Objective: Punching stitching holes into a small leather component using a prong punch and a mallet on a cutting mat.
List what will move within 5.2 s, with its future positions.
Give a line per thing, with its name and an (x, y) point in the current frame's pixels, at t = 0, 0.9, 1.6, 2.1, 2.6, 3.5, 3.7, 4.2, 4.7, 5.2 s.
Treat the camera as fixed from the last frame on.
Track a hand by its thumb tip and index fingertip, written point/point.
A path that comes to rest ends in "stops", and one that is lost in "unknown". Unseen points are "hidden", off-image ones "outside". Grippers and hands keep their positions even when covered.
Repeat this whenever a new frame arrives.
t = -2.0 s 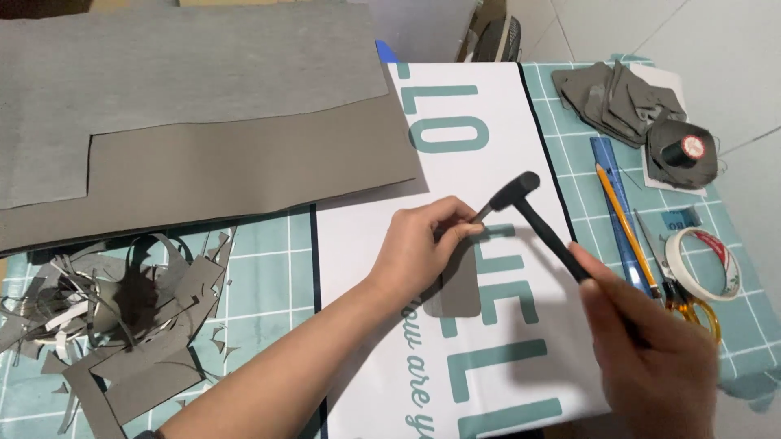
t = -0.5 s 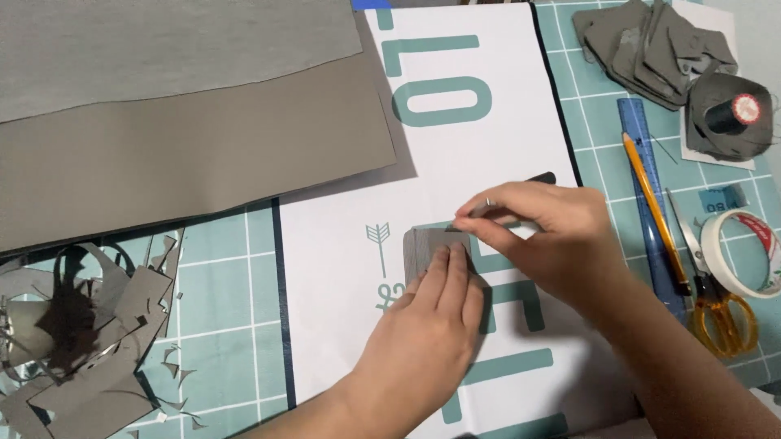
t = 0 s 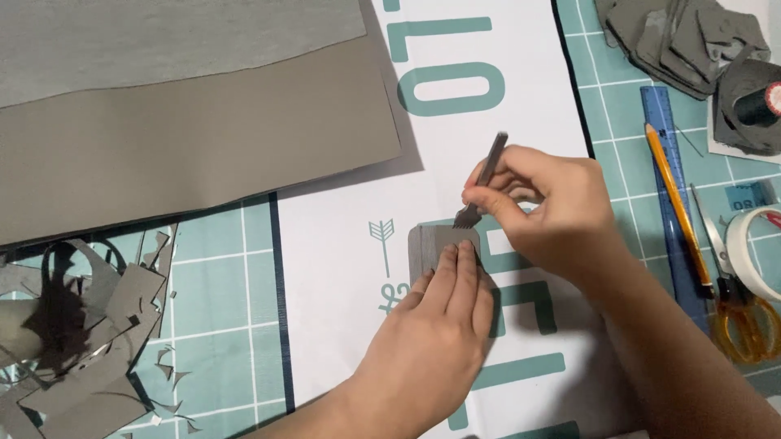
metal prong punch: (484, 179) (473, 165) (470, 166) (469, 171) (467, 178) (477, 181) (538, 154) (508, 199) (498, 200) (507, 202)
small rounded gray leather piece: (442, 259) (440, 248) (438, 249) (439, 248) (439, 250) (445, 263) (446, 269) (449, 279) (442, 276) (438, 274)
left hand: (472, 322)/(479, 271) (474, 308)/(477, 269) (474, 299)/(478, 264) (473, 296)/(477, 263) (473, 299)/(478, 264) (466, 317)/(482, 277) (472, 331)/(481, 278) (486, 341)/(475, 278) (481, 323)/(466, 287) (476, 313)/(468, 279)
right hand: (471, 192)/(471, 192) (459, 179)/(457, 157) (459, 176)/(455, 167) (456, 180)/(455, 172) (451, 193)/(456, 184) (461, 198)/(456, 192) (510, 167)/(505, 153) (483, 215)/(483, 202) (473, 213)/(474, 209) (475, 214)/(481, 207)

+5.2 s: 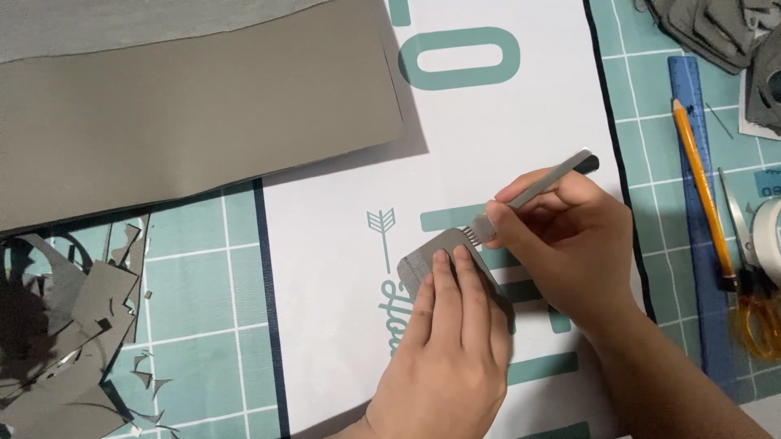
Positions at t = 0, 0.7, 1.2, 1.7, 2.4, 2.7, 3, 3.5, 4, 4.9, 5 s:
small black mallet: (587, 165) (587, 165) (587, 165) (587, 165) (587, 165) (587, 165) (587, 165) (587, 165) (587, 165) (710, 267) outside
metal prong punch: (527, 195) (525, 195) (526, 195) (528, 200) (527, 202) (518, 218) (512, 232) (503, 255) (481, 227) (476, 218) (477, 216)
small rounded gray leather piece: (447, 273) (446, 270) (448, 271) (450, 272) (453, 278) (470, 336) stops
left hand: (491, 322)/(481, 281) (493, 317)/(480, 286) (494, 319)/(483, 284) (493, 318)/(483, 281) (495, 328)/(482, 278) (483, 298)/(466, 290) (536, 277)/(540, 220) (511, 266)/(519, 240) (494, 244)/(502, 214) (484, 236)/(488, 205) (482, 234)/(487, 207)
right hand: (490, 208)/(497, 200) (490, 209)/(498, 203) (490, 206)/(496, 202) (489, 209)/(495, 204) (488, 220)/(502, 224) (483, 227)/(505, 249) (490, 231)/(505, 245) (496, 364)/(529, 336) (576, 303)/(612, 265) outside outside

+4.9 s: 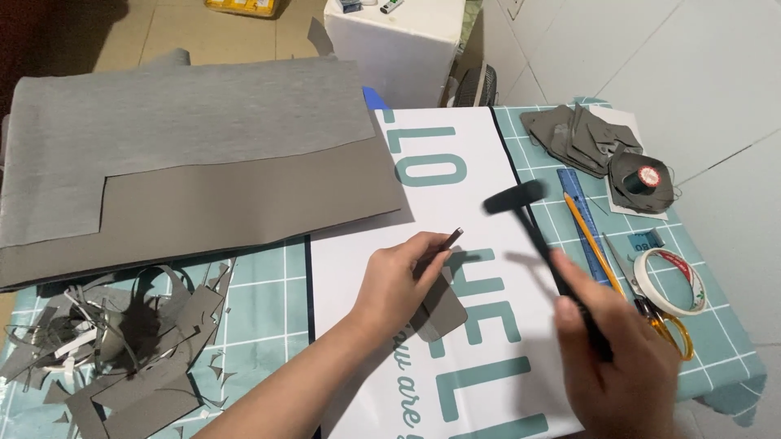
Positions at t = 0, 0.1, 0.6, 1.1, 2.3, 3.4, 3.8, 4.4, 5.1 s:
small black mallet: (547, 254) (579, 250) (556, 252) (554, 251) (515, 265) (514, 257) (506, 258) (559, 239) (505, 254)
right hand: (570, 308)/(568, 260) (585, 301)/(580, 278) (570, 300)/(566, 276) (564, 297)/(560, 266) (565, 305)/(560, 303) (556, 294)/(543, 261) (571, 297)/(560, 289) (580, 288)/(578, 254) (558, 299)/(556, 316)

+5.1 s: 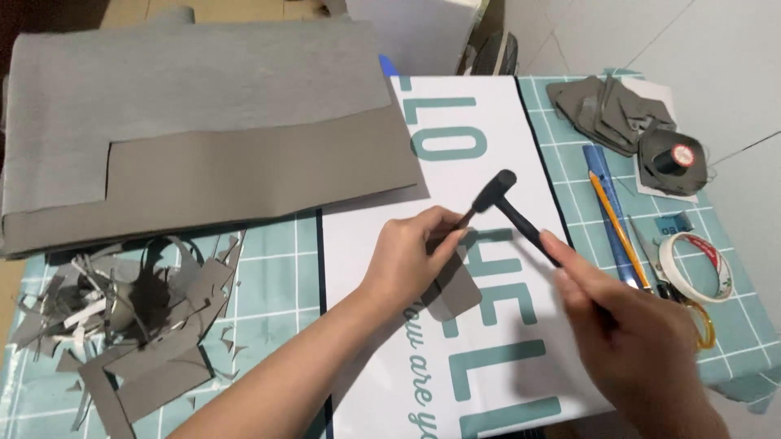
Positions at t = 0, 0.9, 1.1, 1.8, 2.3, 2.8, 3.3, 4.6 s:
small black mallet: (533, 237) (553, 228) (548, 234) (577, 225) (595, 216) (585, 217) (531, 242) (507, 196)
metal prong punch: (455, 228) (456, 230) (456, 231) (459, 231) (459, 228) (461, 224) (458, 230) (496, 214)
small rounded gray leather piece: (453, 287) (453, 287) (453, 287) (453, 287) (453, 287) (453, 287) (453, 287) (446, 262)
left hand: (461, 235)/(461, 225) (461, 235)/(463, 229) (463, 236)/(463, 229) (462, 238)/(463, 231) (461, 236)/(463, 229) (461, 237)/(463, 229) (462, 239)/(465, 225) (457, 281)/(451, 248)
right hand: (590, 286)/(586, 303) (599, 277)/(590, 240) (593, 281)/(585, 242) (612, 284)/(605, 247) (590, 284)/(571, 285) (602, 265)/(606, 228) (508, 252)/(517, 222) (482, 220)/(482, 222)

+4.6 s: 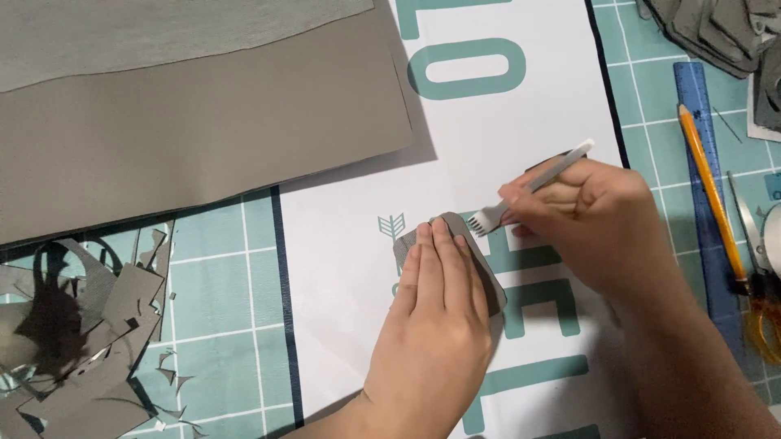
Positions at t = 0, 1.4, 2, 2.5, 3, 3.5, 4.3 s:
small black mallet: (555, 159) (555, 159) (555, 159) (555, 159) (555, 159) (602, 227) (696, 296)
metal prong punch: (531, 187) (527, 194) (530, 205) (514, 230) (492, 224) (488, 228) (493, 232)
small rounded gray leather piece: (451, 266) (450, 267) (452, 266) (473, 289) stops
left hand: (466, 295)/(459, 241) (467, 291)/(459, 238) (464, 290)/(459, 237) (457, 263)/(460, 224) (484, 243)/(485, 212) (494, 248)/(487, 232) (494, 257)/(487, 244)
right hand: (509, 196)/(508, 197) (502, 200)/(500, 209) (495, 215)/(501, 219) (485, 235)/(487, 238) (489, 243)/(513, 219) (622, 262)/(635, 247) (733, 420)/(748, 335)

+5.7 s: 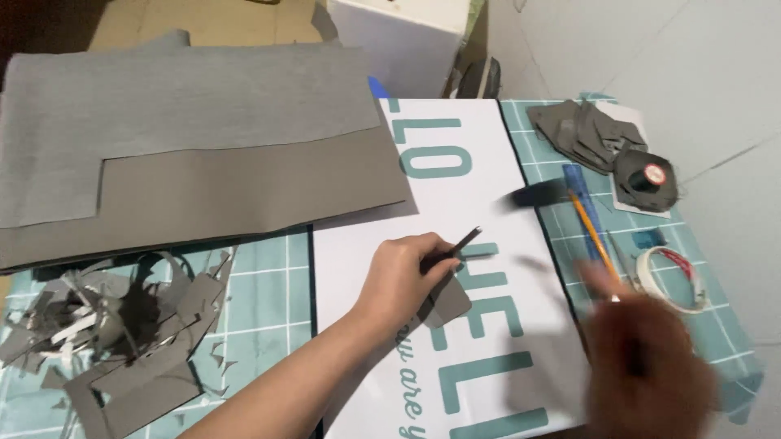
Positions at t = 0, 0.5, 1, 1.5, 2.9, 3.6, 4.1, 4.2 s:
small black mallet: (571, 250) (561, 246) (553, 249) (526, 263) (587, 250) (629, 242) (596, 243) (527, 256)
right hand: (588, 309)/(576, 275) (595, 300)/(588, 270) (589, 299)/(584, 267) (572, 299)/(566, 274) (607, 303)/(601, 277) (614, 288)/(605, 281) (594, 287)/(583, 280) (590, 287)/(581, 279)

